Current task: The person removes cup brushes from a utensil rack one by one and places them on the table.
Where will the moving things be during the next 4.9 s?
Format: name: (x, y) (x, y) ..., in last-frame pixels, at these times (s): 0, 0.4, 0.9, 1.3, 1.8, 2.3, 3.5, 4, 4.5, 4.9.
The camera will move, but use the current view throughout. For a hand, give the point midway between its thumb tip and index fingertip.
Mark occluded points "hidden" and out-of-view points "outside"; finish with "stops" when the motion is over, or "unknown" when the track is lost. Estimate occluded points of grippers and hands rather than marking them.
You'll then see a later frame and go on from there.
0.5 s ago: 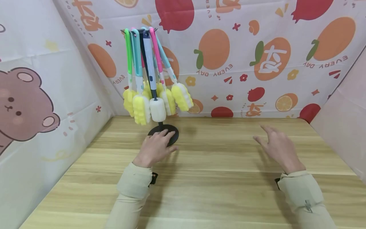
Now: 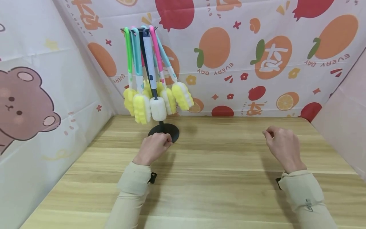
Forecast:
left hand: (160, 144) (158, 148) (160, 153) stops
right hand: (257, 133) (257, 134) (257, 133) (259, 132) (260, 128) (260, 127) (263, 126) (264, 124) (236, 115) (210, 99)

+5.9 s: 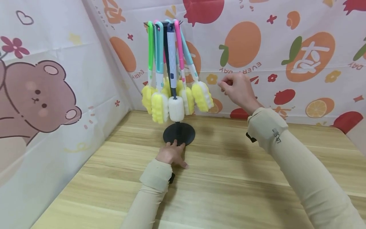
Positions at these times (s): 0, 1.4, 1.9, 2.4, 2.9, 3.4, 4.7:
teal-handled yellow sponge brush: (193, 70) (193, 70) (192, 71) (191, 71) (194, 70) (197, 66) (211, 80)
right hand: (210, 84) (192, 73) (184, 79) (184, 81) (187, 79) (190, 78) (202, 90)

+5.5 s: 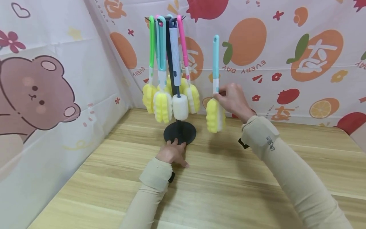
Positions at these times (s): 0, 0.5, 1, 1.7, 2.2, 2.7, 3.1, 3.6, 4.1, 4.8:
teal-handled yellow sponge brush: (216, 85) (219, 88) (221, 95) (221, 109) (217, 116) (215, 123) (214, 126) (212, 129) (213, 129) (209, 136)
right hand: (205, 94) (206, 98) (207, 104) (208, 115) (204, 121) (203, 129) (202, 131) (200, 133) (201, 133) (198, 139)

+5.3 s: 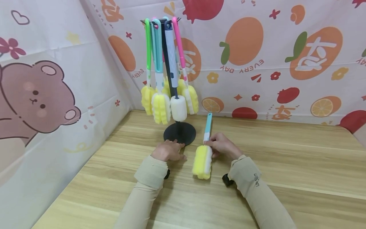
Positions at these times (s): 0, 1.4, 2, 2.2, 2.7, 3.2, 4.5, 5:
right hand: (195, 145) (195, 149) (199, 145) (201, 142) (198, 130) (198, 123) (193, 103) (183, 96)

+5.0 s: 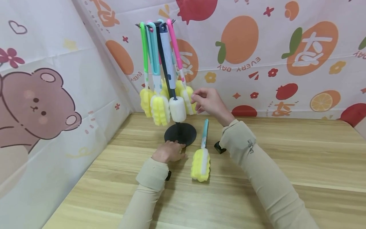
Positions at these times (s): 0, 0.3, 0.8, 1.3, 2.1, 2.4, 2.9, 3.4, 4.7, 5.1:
lavender-handled white sponge brush: (171, 74) (171, 74) (171, 74) (171, 74) (170, 75) (172, 77) (173, 77) (175, 73) (188, 86) (191, 89)
right hand: (181, 97) (178, 97) (172, 90) (168, 88) (164, 88) (163, 91) (164, 94) (164, 91) (177, 101) (180, 103)

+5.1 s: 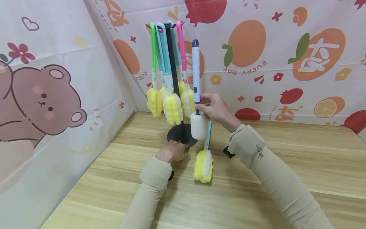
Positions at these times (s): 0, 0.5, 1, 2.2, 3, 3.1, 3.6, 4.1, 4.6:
lavender-handled white sponge brush: (197, 90) (200, 90) (204, 92) (209, 101) (213, 106) (213, 107) (215, 109) (216, 113) (216, 116)
right hand: (186, 104) (188, 105) (192, 106) (197, 111) (201, 114) (202, 115) (203, 116) (204, 119) (205, 122)

